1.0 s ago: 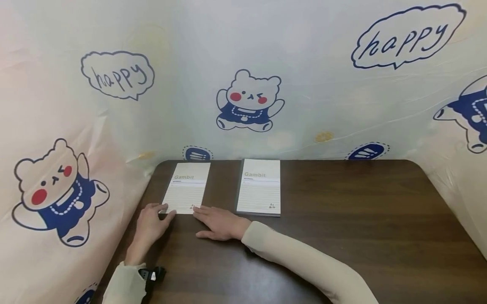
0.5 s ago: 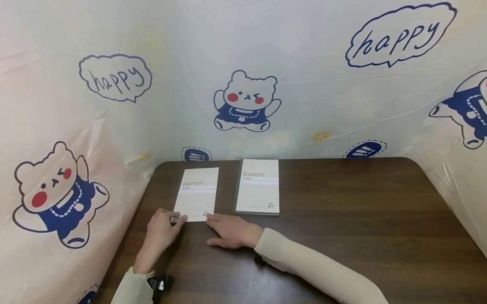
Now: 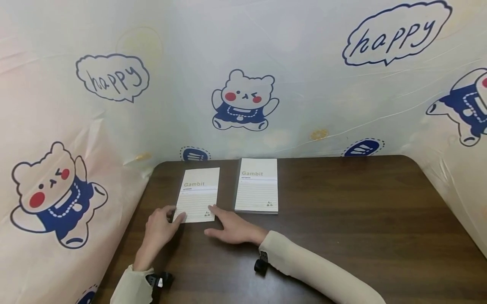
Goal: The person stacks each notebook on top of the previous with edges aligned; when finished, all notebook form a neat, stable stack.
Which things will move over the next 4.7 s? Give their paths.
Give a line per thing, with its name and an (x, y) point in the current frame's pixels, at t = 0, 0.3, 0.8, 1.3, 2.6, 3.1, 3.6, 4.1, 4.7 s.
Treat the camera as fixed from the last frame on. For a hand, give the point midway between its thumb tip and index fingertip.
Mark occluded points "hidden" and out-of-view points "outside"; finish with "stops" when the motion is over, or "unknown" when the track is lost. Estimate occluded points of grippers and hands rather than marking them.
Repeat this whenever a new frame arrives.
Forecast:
white Gambit notebook: (196, 194) (197, 194) (197, 195) (199, 198) (221, 184) (243, 181) (254, 181) (257, 183) (258, 184)
left hand: (171, 213) (168, 210) (169, 211) (169, 214) (190, 200) (212, 195) (225, 194) (228, 195) (229, 195)
right hand: (200, 218) (204, 210) (208, 211) (206, 214) (231, 203) (254, 199) (265, 198) (269, 198) (270, 201)

